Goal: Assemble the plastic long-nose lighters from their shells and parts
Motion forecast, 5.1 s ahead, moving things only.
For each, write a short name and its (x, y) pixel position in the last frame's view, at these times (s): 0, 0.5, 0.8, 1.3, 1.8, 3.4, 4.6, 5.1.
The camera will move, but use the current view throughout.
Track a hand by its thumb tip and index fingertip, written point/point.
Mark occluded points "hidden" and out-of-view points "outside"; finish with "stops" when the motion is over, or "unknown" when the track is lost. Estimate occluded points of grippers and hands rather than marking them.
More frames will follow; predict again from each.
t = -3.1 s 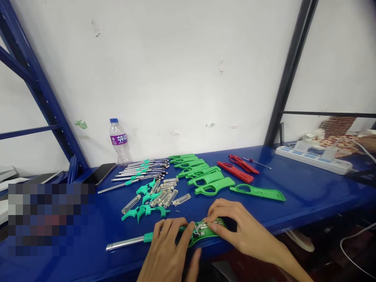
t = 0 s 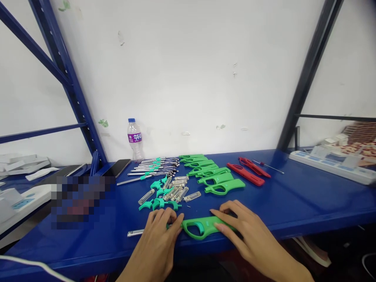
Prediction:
green lighter body with long metal nozzle: (188, 230) (193, 231) (192, 226) (194, 226) (195, 226) (189, 235) (195, 234) (193, 234)
green lighter cover shell: (207, 226) (215, 227) (216, 226) (217, 224) (216, 222) (212, 234) (218, 234) (218, 232)
left hand: (170, 228)/(188, 217) (174, 229)/(192, 218) (171, 223)/(174, 218) (175, 224)/(184, 218) (179, 227)/(186, 222) unknown
right hand: (218, 224)/(208, 211) (215, 231)/(207, 219) (216, 228)/(211, 216) (221, 233)/(210, 214) (220, 230)/(212, 215) (219, 241)/(214, 230) (219, 237)/(211, 232) (220, 236)/(211, 231)

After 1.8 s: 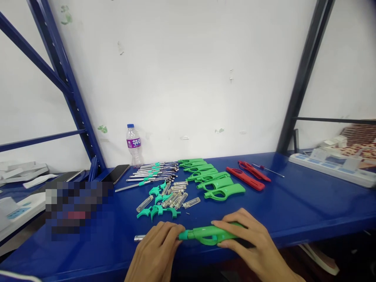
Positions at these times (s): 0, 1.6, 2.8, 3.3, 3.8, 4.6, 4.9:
green lighter body with long metal nozzle: (194, 236) (188, 246) (194, 245) (192, 245) (191, 246) (194, 242) (194, 241)
green lighter cover shell: (215, 232) (212, 245) (217, 245) stops
right hand: (220, 240)/(212, 224) (219, 253)/(214, 241) (219, 248)/(211, 243) (220, 246)/(210, 242) (222, 246)/(211, 244) stops

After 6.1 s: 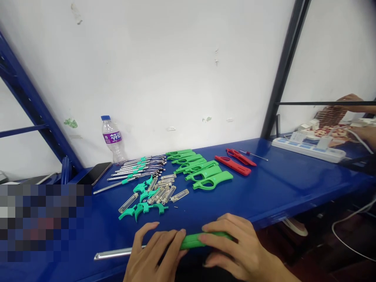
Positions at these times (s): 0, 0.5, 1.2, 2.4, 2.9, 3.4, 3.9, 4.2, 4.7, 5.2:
green lighter body with long metal nozzle: (175, 244) (173, 247) (173, 238) (171, 238) (170, 233) (172, 232) (168, 235) (168, 238) stops
green lighter cover shell: (203, 239) (200, 239) (198, 230) (194, 230) (192, 223) (193, 224) (190, 224) (191, 228) (193, 228) (193, 230)
left hand: (177, 243)/(187, 233) (175, 244)/(186, 233) (170, 239)/(180, 223) (174, 235)/(177, 222) (171, 230)/(175, 215) (172, 233)/(186, 220) (173, 236)/(185, 220) (157, 246)/(180, 225) (161, 248)/(180, 229) (161, 250)/(180, 229)
right hand: (209, 253)/(202, 238) (204, 244)/(200, 233) (203, 229)/(197, 223) (206, 221)/(202, 224) (207, 217)/(196, 207) (206, 216)/(196, 210) (202, 217)/(193, 209) (201, 230)/(193, 218) (203, 231)/(195, 221) (202, 236)/(195, 222)

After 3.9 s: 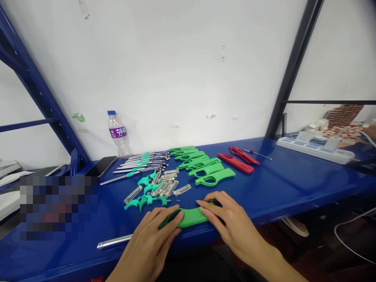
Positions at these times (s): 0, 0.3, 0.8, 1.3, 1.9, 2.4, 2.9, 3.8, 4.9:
green lighter body with long metal nozzle: (170, 226) (170, 228) (173, 227) (173, 228) (169, 235) (171, 231) (169, 235) (168, 239) (167, 231)
left hand: (175, 226)/(186, 212) (159, 234)/(182, 217) (164, 236)/(182, 221) (164, 239)/(181, 221) (170, 235)/(184, 232) (170, 227)/(184, 223) (170, 229)/(186, 225) (178, 236)/(188, 221) (172, 235)/(191, 221)
right hand: (203, 210)/(194, 203) (202, 223)/(194, 211) (204, 223)/(197, 214) (203, 227)/(196, 215) (202, 229)/(195, 215) (202, 227)/(195, 211) (203, 228)/(196, 214) (204, 224)/(199, 199) (204, 235)/(191, 234)

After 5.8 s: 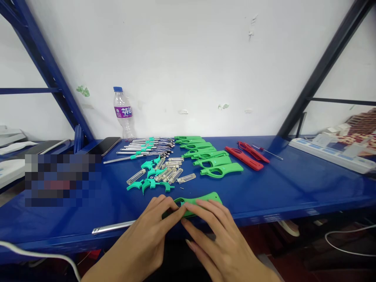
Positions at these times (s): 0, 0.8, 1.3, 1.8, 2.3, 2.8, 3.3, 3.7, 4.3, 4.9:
right hand: (197, 234)/(183, 219) (209, 236)/(180, 218) (211, 237)/(181, 220) (214, 237)/(182, 221) (215, 232)/(181, 220) (213, 227)/(182, 219) stops

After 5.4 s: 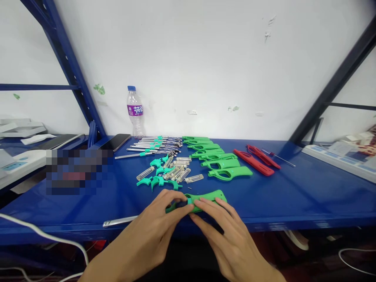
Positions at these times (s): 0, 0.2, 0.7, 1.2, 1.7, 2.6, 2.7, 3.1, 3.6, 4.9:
green lighter body with long metal nozzle: (175, 210) (177, 207) (180, 208) (180, 208) (182, 210) (181, 204) stops
green lighter cover shell: (200, 201) (200, 200) (206, 201) (205, 202) (206, 207) (202, 203) (202, 202) (202, 204) (203, 202) (203, 190)
left hand: (170, 213)/(198, 202) (169, 211)/(180, 196) (177, 212)/(183, 200) (173, 211)/(180, 210) (169, 211)/(180, 212) (172, 200)/(181, 199) (173, 200)/(180, 204) (169, 200)/(177, 209) (166, 200)/(176, 196) (180, 202)/(191, 199)
right hand: (218, 230)/(191, 215) (214, 226)/(192, 213) (216, 221)/(201, 213) (217, 220)/(200, 215) (221, 216)/(203, 217) (201, 209)/(194, 199) (203, 207)/(194, 200) (203, 208)/(196, 203) (203, 206)/(193, 194) (203, 194)/(201, 190)

